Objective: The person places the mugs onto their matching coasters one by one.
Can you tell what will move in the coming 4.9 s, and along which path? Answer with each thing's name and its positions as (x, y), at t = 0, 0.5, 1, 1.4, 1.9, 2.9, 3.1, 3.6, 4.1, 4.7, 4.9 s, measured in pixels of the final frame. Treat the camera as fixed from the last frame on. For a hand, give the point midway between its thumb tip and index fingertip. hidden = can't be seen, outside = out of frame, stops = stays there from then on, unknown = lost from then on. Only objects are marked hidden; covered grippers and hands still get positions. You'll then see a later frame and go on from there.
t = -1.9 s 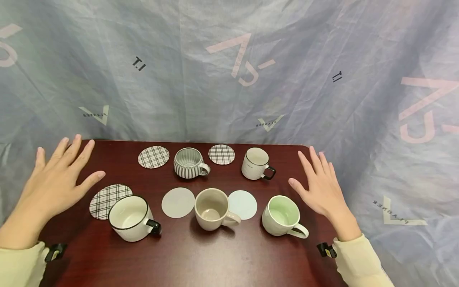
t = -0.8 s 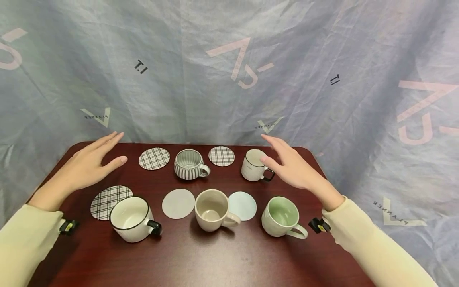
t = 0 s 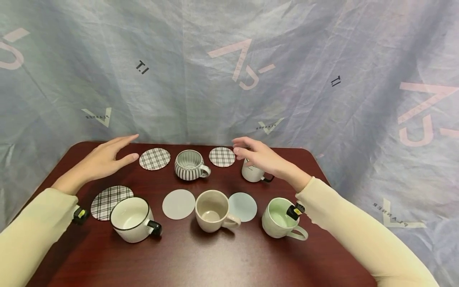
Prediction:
left hand: (138, 146) (143, 144) (144, 145) (143, 147) (142, 152) (142, 157) unknown
right hand: (233, 145) (220, 146) (214, 148) (211, 152) (209, 155) (208, 159) (208, 160) (205, 163) (203, 166) stops

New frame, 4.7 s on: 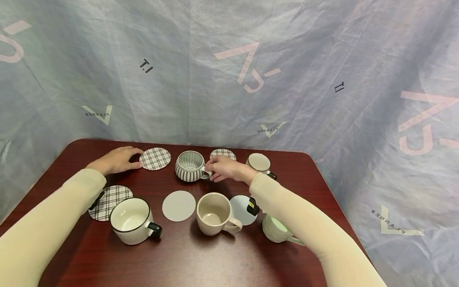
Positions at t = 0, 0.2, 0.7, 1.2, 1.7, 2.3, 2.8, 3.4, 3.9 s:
striped round mug: (190, 166) (190, 166) (190, 166) (191, 167) (190, 166) (190, 167) (191, 165) (189, 155) (178, 152)
right hand: (205, 169) (205, 169) (205, 172) (204, 172) (204, 173) (204, 174) (205, 170) (204, 161) (193, 157)

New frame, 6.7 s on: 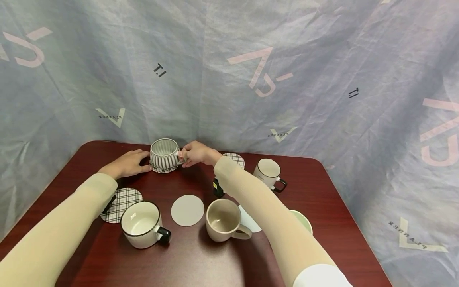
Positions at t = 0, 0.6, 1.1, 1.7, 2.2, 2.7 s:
right hand: (180, 158) (178, 158) (179, 158) (178, 158) (178, 158) (190, 149)

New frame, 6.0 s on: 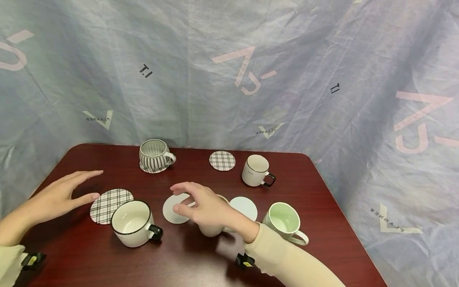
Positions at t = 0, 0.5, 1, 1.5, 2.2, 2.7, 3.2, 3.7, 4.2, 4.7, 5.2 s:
left hand: (100, 184) (99, 191) (98, 199) (99, 204) (100, 206) stops
right hand: (172, 199) (163, 211) (156, 221) (154, 226) (154, 230) (153, 231) (153, 233) (152, 237) (152, 237) (153, 237) (150, 231)

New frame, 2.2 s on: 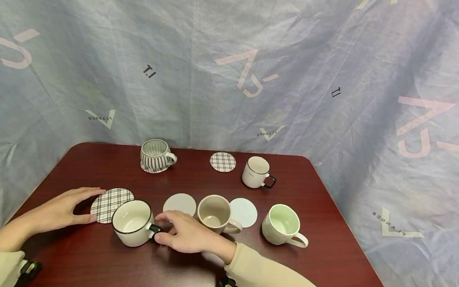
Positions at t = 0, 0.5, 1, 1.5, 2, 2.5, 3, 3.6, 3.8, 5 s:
wide white mug with black rim and handle: (133, 223) (133, 223) (133, 223) (133, 223) (133, 223) (133, 223) (132, 216) (127, 205) (122, 202) (109, 194)
right hand: (155, 230) (153, 230) (153, 232) (152, 236) (153, 237) (153, 237) (151, 230) (143, 220) (138, 216) (124, 207)

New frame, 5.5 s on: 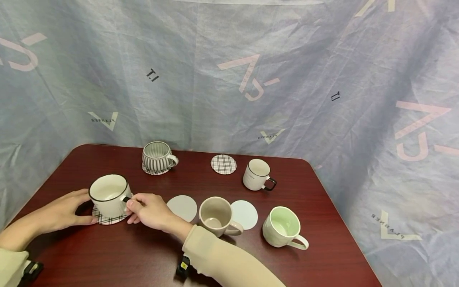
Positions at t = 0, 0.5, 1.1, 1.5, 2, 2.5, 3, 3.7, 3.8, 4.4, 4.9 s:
left hand: (98, 209) (99, 210) (100, 210) (100, 209) (100, 209) (94, 197) (97, 182) (135, 164) (141, 161) (178, 160) (192, 157)
right hand: (125, 208) (125, 209) (123, 210) (123, 210) (123, 208) (138, 200) (178, 175) (230, 165) (238, 165) (265, 165) (274, 166)

